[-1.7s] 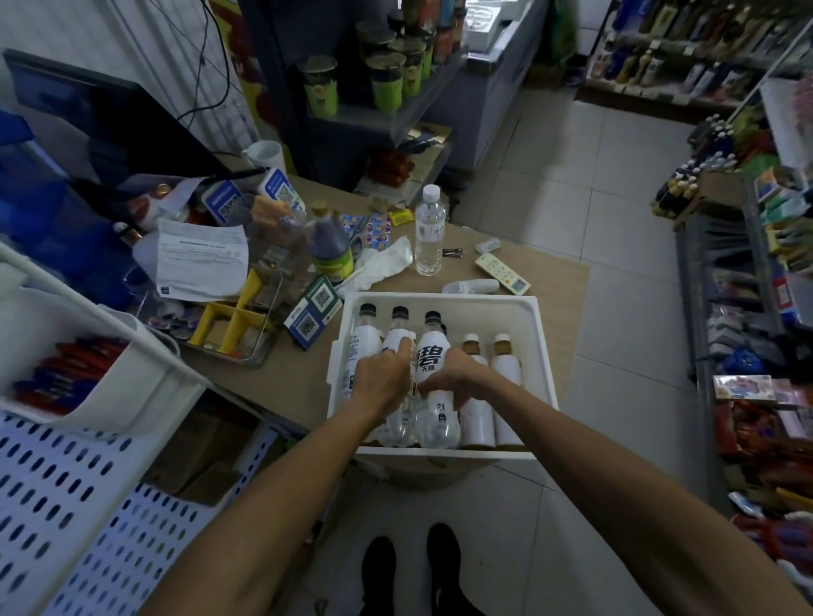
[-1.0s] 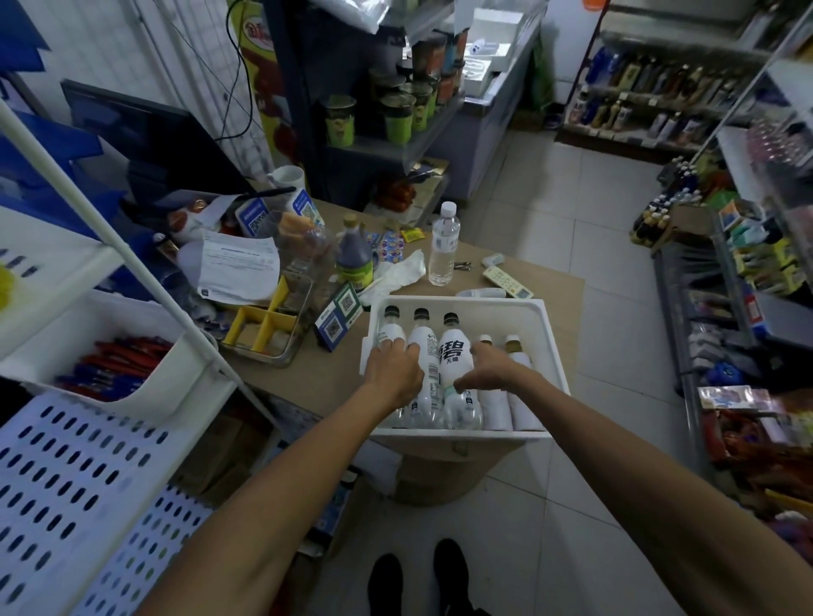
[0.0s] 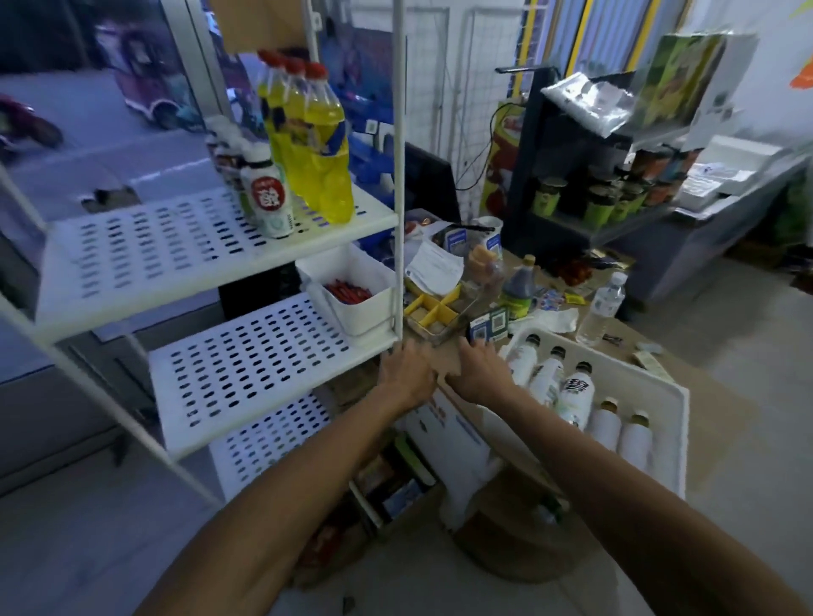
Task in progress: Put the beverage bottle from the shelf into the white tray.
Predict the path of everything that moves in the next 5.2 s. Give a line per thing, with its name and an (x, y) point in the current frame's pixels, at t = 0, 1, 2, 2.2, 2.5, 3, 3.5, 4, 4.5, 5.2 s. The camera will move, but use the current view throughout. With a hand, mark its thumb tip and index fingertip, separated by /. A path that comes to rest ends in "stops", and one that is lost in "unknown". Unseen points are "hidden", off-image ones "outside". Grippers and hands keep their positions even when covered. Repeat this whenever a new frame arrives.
small tea bottle with green label: (241, 178) (241, 178) (244, 180) (247, 181) (251, 183) (235, 192) (323, 239) (569, 369) (629, 388) (620, 385)
small white bottle with red round label: (267, 193) (267, 193) (267, 196) (267, 199) (263, 204) (259, 206) (373, 287) (633, 442) (700, 434) (662, 401)
left hand: (432, 363)/(423, 351) (230, 233)/(211, 198) (256, 186)/(240, 139) (259, 184)/(237, 139) (260, 184)/(233, 133) (249, 191)/(226, 150) (343, 249)/(326, 193) (585, 375)/(586, 316) (641, 384)/(645, 347) (644, 383)/(637, 351)
right hand: (444, 373)/(459, 346) (281, 236)/(291, 200) (244, 194)/(267, 156) (245, 189)/(271, 159) (240, 197)/(264, 168) (241, 206)/(267, 161) (335, 271)/(382, 230) (589, 402)/(652, 372) (663, 409)/(713, 385) (637, 383)/(673, 366)

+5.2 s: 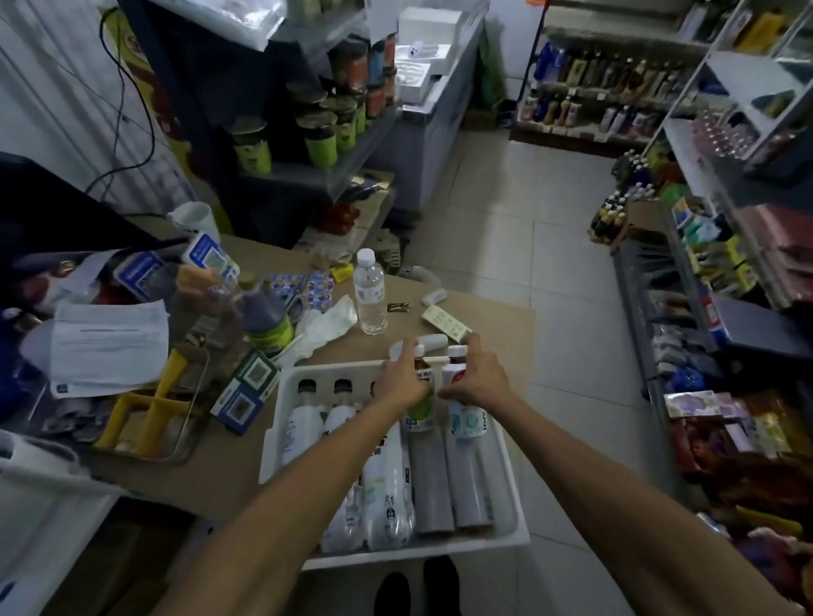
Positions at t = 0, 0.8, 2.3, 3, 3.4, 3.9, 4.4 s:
left hand: (440, 383)/(419, 342) (434, 388)/(415, 339) (309, 531)/(279, 472) outside outside unknown
right hand: (433, 394)/(458, 347) (433, 381)/(458, 346) (347, 517)/(343, 443) outside outside unknown

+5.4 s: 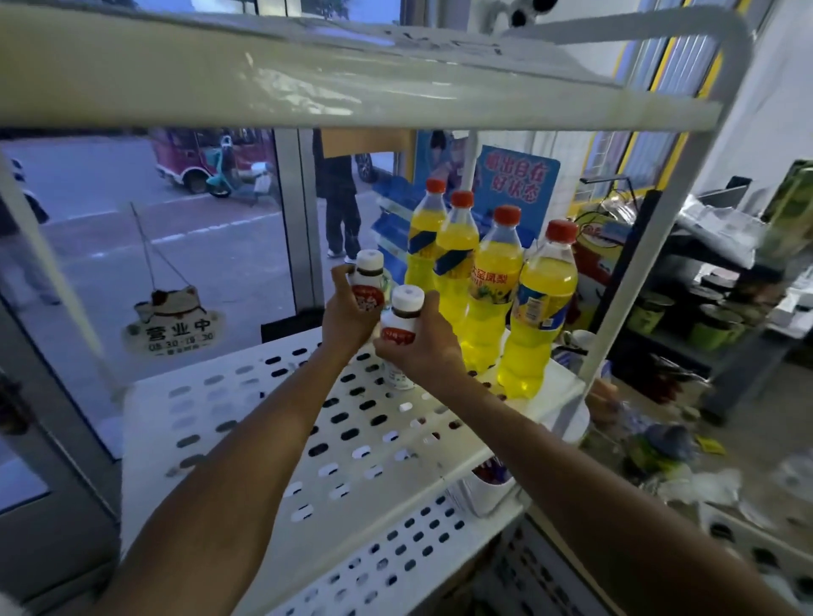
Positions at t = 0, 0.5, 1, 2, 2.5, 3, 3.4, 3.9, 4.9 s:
small white bottle with red round label: (401, 337) (413, 363) (495, 456) outside outside outside outside outside outside
small white bottle with red round label: (367, 295) (369, 329) (409, 436) outside outside outside outside outside outside
left hand: (392, 301)/(356, 275) (390, 332)/(352, 304) (440, 420)/(374, 382) outside outside outside outside outside outside
right hand: (375, 339)/(411, 306) (387, 377)/(425, 329) (459, 477)/(506, 417) outside outside outside outside outside outside

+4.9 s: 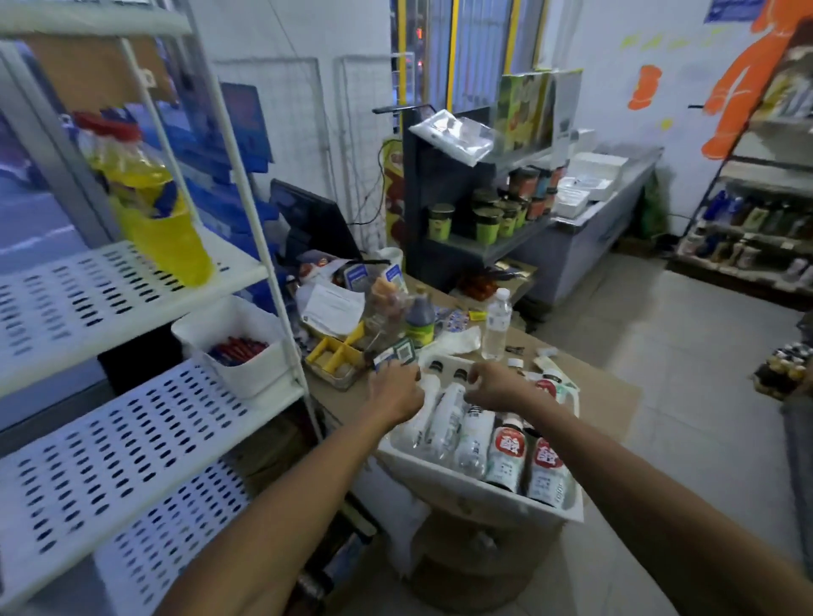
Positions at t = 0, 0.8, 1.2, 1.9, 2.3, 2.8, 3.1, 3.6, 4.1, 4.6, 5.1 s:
yellow soda bottle with red cap: (163, 207) (163, 207) (163, 207) (161, 210) (163, 210) (157, 221) (209, 266) (358, 359) (477, 441) (473, 414) (466, 406)
yellow soda bottle with red cap: (132, 191) (132, 191) (132, 191) (132, 198) (139, 200) (136, 205) (137, 219) (297, 318) (391, 378) (414, 393) (433, 401)
left hand: (418, 384)/(415, 375) (113, 313)/(119, 301) (126, 260)/(110, 233) (155, 201)/(114, 155) (163, 204)/(122, 168) (160, 230)/(127, 200) (164, 245)/(130, 211) (314, 345)/(287, 295) (407, 399)/(387, 356) (431, 408)/(416, 376) (450, 408)/(437, 399)
right hand: (467, 396)/(471, 386) (172, 302)/(183, 274) (163, 234)/(188, 191) (144, 220)/(176, 201) (151, 235)/(181, 204) (148, 246)/(182, 214) (198, 285)/(235, 257) (337, 370)/(382, 346) (445, 441)/(496, 420) (444, 407)/(482, 407) (442, 403)/(466, 404)

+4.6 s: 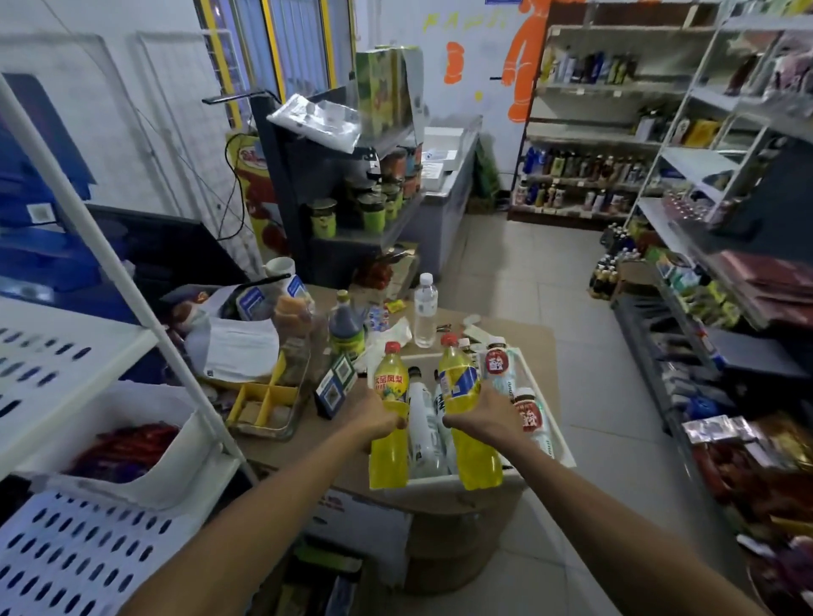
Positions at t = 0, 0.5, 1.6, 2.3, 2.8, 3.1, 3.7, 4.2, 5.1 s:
yellow soda bottle with red cap: (466, 413) (444, 409) (438, 414) (441, 418) (439, 410) stops
yellow soda bottle with red cap: (390, 414) (408, 415) stops
left hand: (414, 423)/(379, 393) (427, 413)/(406, 409) (417, 405)/(391, 405) (388, 437)/(382, 440) (220, 439)/(217, 444) outside outside outside outside
right hand: (435, 418)/(464, 400) (418, 412)/(438, 402) (427, 423)/(439, 401) (415, 402)/(427, 393) (249, 445)/(268, 438) (79, 488)/(102, 455) outside outside outside

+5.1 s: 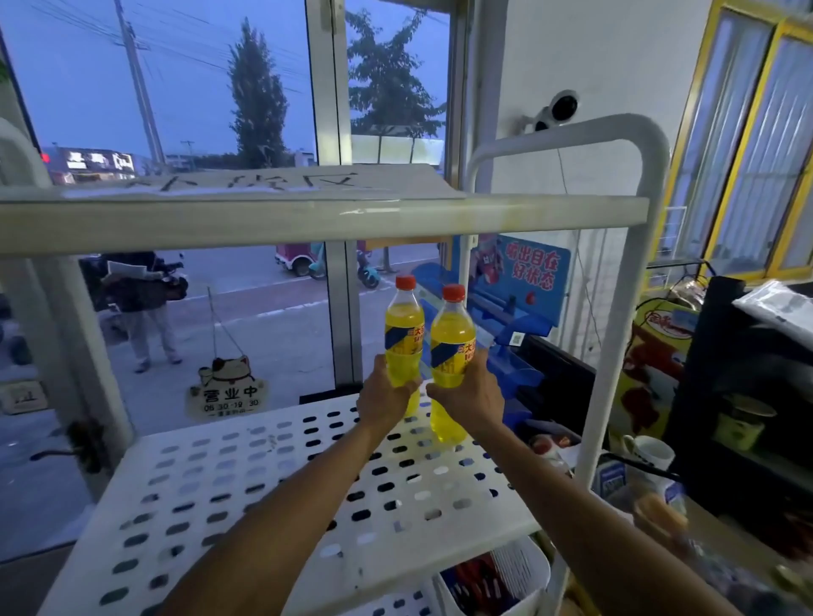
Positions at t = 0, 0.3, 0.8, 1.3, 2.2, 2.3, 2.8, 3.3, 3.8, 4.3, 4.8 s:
yellow soda bottle with red cap: (451, 365) (445, 378) (441, 457) outside hidden hidden outside outside outside outside outside
yellow soda bottle with red cap: (404, 345) (389, 362) (351, 434) outside outside outside outside outside outside outside outside
left hand: (423, 376)/(400, 361) (407, 397)/(380, 382) (387, 473)/(343, 453) outside outside outside outside outside outside outside outside
right hand: (426, 386)/(463, 358) (420, 402)/(459, 372) (394, 490)/(455, 449) outside unknown

